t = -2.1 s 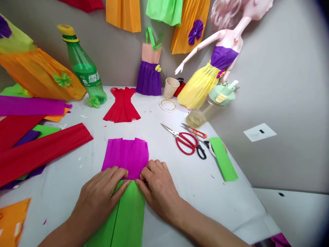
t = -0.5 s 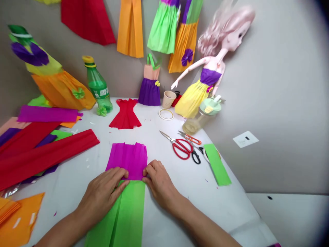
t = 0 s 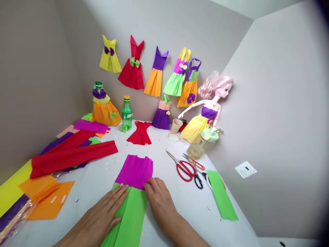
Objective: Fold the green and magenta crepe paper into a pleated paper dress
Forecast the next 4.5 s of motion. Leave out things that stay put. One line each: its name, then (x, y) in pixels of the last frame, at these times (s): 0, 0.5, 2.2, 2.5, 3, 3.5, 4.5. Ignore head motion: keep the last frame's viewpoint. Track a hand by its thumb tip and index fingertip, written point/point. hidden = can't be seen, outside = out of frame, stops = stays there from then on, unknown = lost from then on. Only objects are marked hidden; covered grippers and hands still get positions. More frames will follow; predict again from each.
right hand: (148, 190)/(142, 190) (128, 228)/(126, 190) (146, 157)/(151, 163) (145, 159)/(152, 163) (141, 161)/(143, 162) (139, 161)/(140, 154) (143, 159)/(140, 153)

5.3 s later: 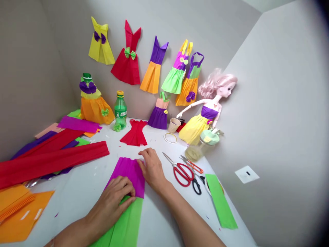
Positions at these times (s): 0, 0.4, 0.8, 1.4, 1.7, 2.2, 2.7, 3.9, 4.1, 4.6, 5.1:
left hand: (134, 194)/(132, 199) (133, 193)/(132, 199) (121, 194)/(122, 193) (121, 192)/(119, 196) (122, 192)/(120, 196) (120, 194)/(121, 193) (120, 192)/(118, 197) (121, 192)/(122, 199) (121, 192)/(122, 195) (125, 194)/(120, 190) (124, 194)/(119, 191)
right hand: (139, 161)/(137, 158) (140, 201)/(140, 196) (138, 203)/(141, 202) (134, 198)/(140, 198) (126, 201)/(132, 197) (126, 201)/(130, 197) (127, 195)/(131, 197) (136, 169)/(135, 167) (142, 156)/(141, 155) (136, 162)/(143, 164) (133, 167)/(132, 155)

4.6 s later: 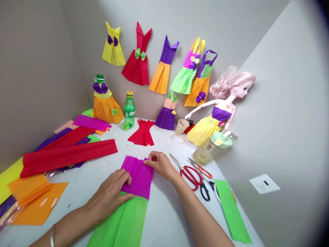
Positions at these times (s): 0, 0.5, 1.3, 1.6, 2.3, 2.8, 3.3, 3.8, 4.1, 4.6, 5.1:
green and magenta crepe paper dress: (130, 200) (128, 201) (130, 200) (130, 201) (125, 199) (121, 200) (126, 204) (126, 205) (126, 208) (124, 207) (119, 210)
left hand: (131, 193)/(127, 188) (130, 192)/(126, 189) (136, 202)/(136, 199) (135, 197)/(134, 192) (125, 179)/(128, 179) (122, 180)/(124, 177) (119, 187)/(129, 171) outside/(139, 241) (105, 246)/(122, 231) outside/(129, 237) (93, 234)/(109, 218)
right hand: (142, 162)/(149, 164) (139, 166)/(139, 155) (136, 168)/(137, 155) (137, 168)/(137, 156) (134, 170)/(137, 157) (137, 172)/(142, 155) (151, 183)/(158, 167) (155, 175)/(159, 157) (159, 186)/(155, 167) (156, 178)/(158, 159) (167, 202)/(157, 185)

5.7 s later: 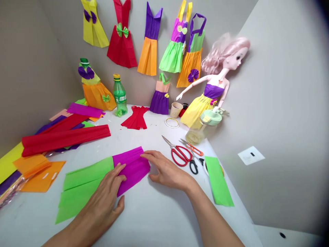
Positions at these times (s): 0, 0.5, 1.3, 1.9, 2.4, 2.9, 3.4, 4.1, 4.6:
left hand: (120, 192)/(126, 181) (113, 188)/(114, 190) (109, 187)/(115, 174) (120, 175)/(115, 174) (123, 171)/(118, 172) (112, 178)/(114, 176) (115, 172)/(117, 174) (113, 173)/(120, 168) (116, 172)/(120, 167)
right hand: (152, 176)/(139, 156) (148, 174)/(137, 156) (143, 162)/(136, 158) (139, 162)/(135, 165) (154, 156)/(146, 154) (143, 157)/(143, 153) (130, 170)/(132, 165) (127, 172)/(129, 169) (130, 168)/(131, 168)

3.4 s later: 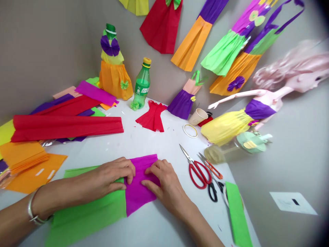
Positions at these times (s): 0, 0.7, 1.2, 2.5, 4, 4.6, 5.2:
green and magenta crepe paper dress: (114, 194) (113, 195) (112, 194) (117, 192) (119, 189) (121, 189) (121, 187)
left hand: (127, 184)/(129, 188) (124, 185)/(133, 181) (126, 183)/(133, 179) (131, 180)/(134, 177) (132, 187)/(138, 181) (129, 188)/(134, 177) (126, 186)/(135, 175)
right hand: (142, 182)/(146, 176) (139, 184)/(143, 183) (142, 179)/(145, 181) (155, 167)/(158, 175) (162, 195)/(169, 176) (171, 185)/(171, 174) (161, 178)/(167, 169)

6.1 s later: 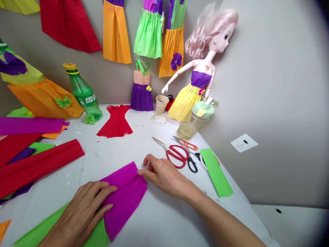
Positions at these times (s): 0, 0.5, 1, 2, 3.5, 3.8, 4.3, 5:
green and magenta crepe paper dress: (96, 215) (96, 215) (97, 214) (95, 216) (93, 220) stops
left hand: (110, 206)/(116, 190) (111, 203)/(117, 189) (111, 201)/(117, 190) (116, 206)/(117, 190) (107, 202)/(110, 201) (103, 226)/(104, 225) (112, 231)/(108, 238) outside/(118, 236)
right hand: (139, 171)/(145, 170) (136, 181)/(138, 172) (139, 188)/(133, 178) (132, 177)/(132, 178) (120, 193)/(124, 197) (118, 194)/(123, 195) (118, 194)/(122, 195) (122, 192)/(121, 196)

